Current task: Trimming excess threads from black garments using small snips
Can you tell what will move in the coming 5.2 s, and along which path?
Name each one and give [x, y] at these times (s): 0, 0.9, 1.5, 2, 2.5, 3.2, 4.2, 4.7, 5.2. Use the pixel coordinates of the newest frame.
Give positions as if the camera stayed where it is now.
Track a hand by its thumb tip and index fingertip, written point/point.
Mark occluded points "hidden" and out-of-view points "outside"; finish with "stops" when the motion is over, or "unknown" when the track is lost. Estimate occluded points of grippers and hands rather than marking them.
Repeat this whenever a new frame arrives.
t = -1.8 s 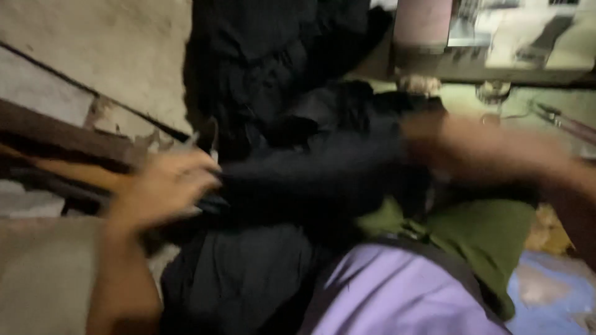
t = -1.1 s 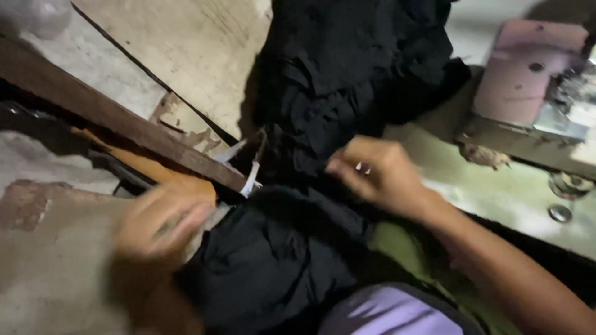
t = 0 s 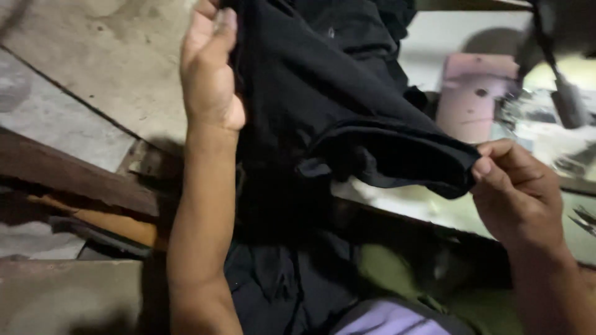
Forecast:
black garment: [335, 116] [404, 136] [431, 150] [419, 152] [440, 162] [447, 163] [450, 162] [449, 155] [451, 152]
left hand: [231, 13]/outside [381, 170]/[386, 169] [402, 154]/[397, 145] [402, 124]/[402, 124] [487, 123]/[480, 135] [478, 129]/[482, 125] [508, 102]/[492, 102] [497, 95]/[491, 85] [498, 83]/[493, 81]
right hand: [484, 166]/[473, 161] [446, 161]/[432, 145] [463, 89]/[459, 86] [522, 151]/[528, 170] [498, 164]/[489, 149] [503, 155]/[496, 155] [518, 170]/[499, 170] [530, 155]/[511, 145] [522, 167]/[508, 155]

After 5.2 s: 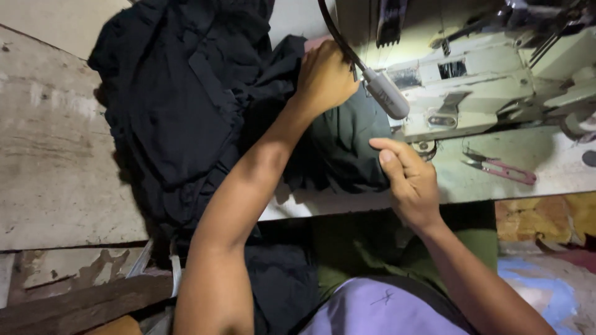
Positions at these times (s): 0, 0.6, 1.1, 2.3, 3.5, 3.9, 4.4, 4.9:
black garment: [340, 144] [339, 144] [340, 140] [337, 137] [296, 151] [322, 136] [331, 136] [335, 130]
left hand: [352, 65]/[348, 63] [348, 67]/[345, 71] [349, 69]/[347, 70] [355, 62]/[355, 44] [293, 222]/[288, 226] [354, 167]/[367, 149] [348, 155]/[358, 153] [346, 183]/[347, 157]
right hand: [386, 154]/[374, 144] [385, 152]/[374, 143] [383, 153]/[373, 142] [383, 148]/[372, 138] [342, 171]/[331, 166] [371, 220]/[363, 215] [399, 228]/[392, 227] [390, 207]/[382, 204]

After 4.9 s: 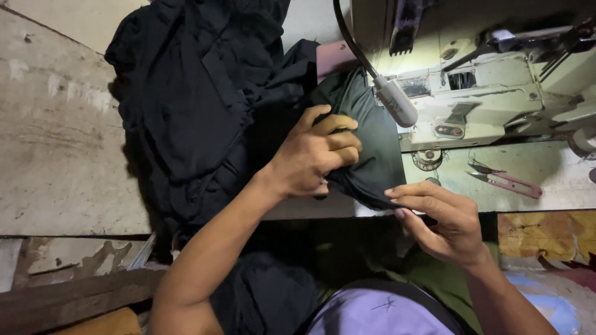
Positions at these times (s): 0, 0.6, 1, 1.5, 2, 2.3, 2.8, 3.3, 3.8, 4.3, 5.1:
black garment: [346, 130] [343, 120] [337, 106] [338, 103] [330, 100] [329, 99] [332, 114] [337, 123] [342, 131] [348, 126] [344, 111]
left hand: [354, 184]/[356, 158] [330, 164]/[352, 148] [332, 136]/[358, 127] [329, 130]/[355, 118] [332, 154]/[349, 114] [332, 158]/[348, 115] [313, 145]/[308, 145] [353, 165]/[344, 164] [381, 198]/[397, 171] [351, 155]/[359, 150] [346, 120]/[361, 118]
right hand: [398, 210]/[390, 206] [395, 182]/[390, 177] [394, 161]/[389, 157] [392, 151]/[387, 147] [392, 133]/[384, 129] [391, 133]/[384, 129] [396, 132]/[384, 128] [391, 130]/[386, 125] [389, 194]/[380, 190] [392, 202]/[391, 196] [387, 155]/[387, 155]

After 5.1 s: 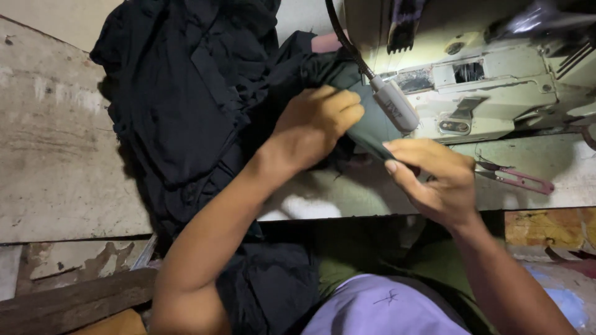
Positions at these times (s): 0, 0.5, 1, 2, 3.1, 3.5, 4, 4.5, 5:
black garment: [340, 112] [322, 109] [336, 127] [345, 113] [329, 104] [318, 122] [333, 148] [323, 134] [334, 125]
left hand: [343, 119]/[359, 117] [295, 117]/[279, 127] [340, 186]/[378, 153] [350, 139]/[348, 146] [327, 148]/[312, 151] [311, 214]/[314, 219] [360, 231]/[355, 224] [305, 174]/[302, 187] [382, 204]/[399, 168]
right hand: [386, 159]/[386, 159] [385, 134]/[378, 128] [392, 208]/[388, 205] [393, 182]/[391, 180] [386, 136]/[379, 129] [377, 153]/[367, 152] [390, 222]/[389, 215] [368, 124]/[359, 122] [404, 214]/[384, 202]

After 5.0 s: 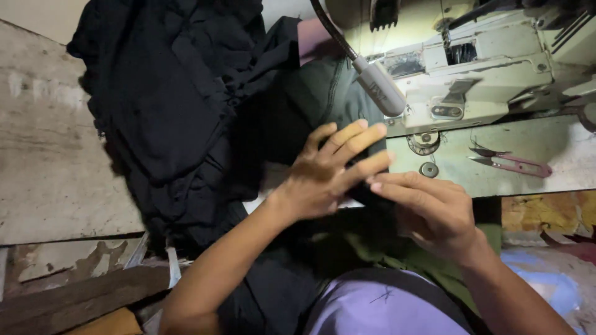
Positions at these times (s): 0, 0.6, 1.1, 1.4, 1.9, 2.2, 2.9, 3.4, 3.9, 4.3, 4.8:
black garment: [321, 112] [324, 105] [318, 96] [325, 102] [321, 94] [327, 96] [322, 93] [317, 89] [316, 101] [303, 117] [305, 124]
left hand: [374, 192]/[390, 155] [337, 142]/[361, 128] [340, 136]/[367, 122] [343, 178]/[333, 152] [341, 137]/[359, 117] [338, 133]/[352, 127] [342, 139]/[360, 128] [333, 146]/[326, 128] [301, 38]/[299, 37] [241, 64]/[250, 71] [241, 93]/[249, 97]
right hand: [395, 202]/[375, 191] [403, 207]/[393, 193] [394, 181]/[385, 176] [394, 184]/[384, 177] [389, 162]/[379, 152] [387, 163]/[377, 155] [387, 160]/[381, 155] [376, 127]/[370, 124] [389, 124]/[371, 121] [391, 127]/[372, 123] [392, 128]/[373, 126]

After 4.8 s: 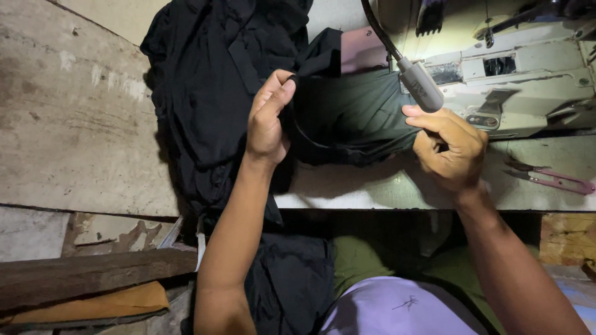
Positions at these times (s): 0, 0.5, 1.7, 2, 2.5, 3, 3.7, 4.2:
black garment: [345, 116] [344, 118] [365, 113] [367, 114] [373, 114] [347, 122] [370, 130] [372, 115]
left hand: [291, 85]/[297, 89] [292, 93]/[298, 95] [337, 52]/[343, 56] [347, 55]/[346, 65] [370, 161]/[360, 146] [353, 213]/[345, 203] [368, 151]/[372, 161] [371, 120]/[377, 120]
right hand: [425, 126]/[408, 122] [428, 125]/[408, 121] [435, 127]/[415, 123] [436, 127]/[416, 122] [421, 123]/[410, 122] [404, 136]/[390, 134] [419, 237]/[423, 236] [412, 174]/[407, 178]

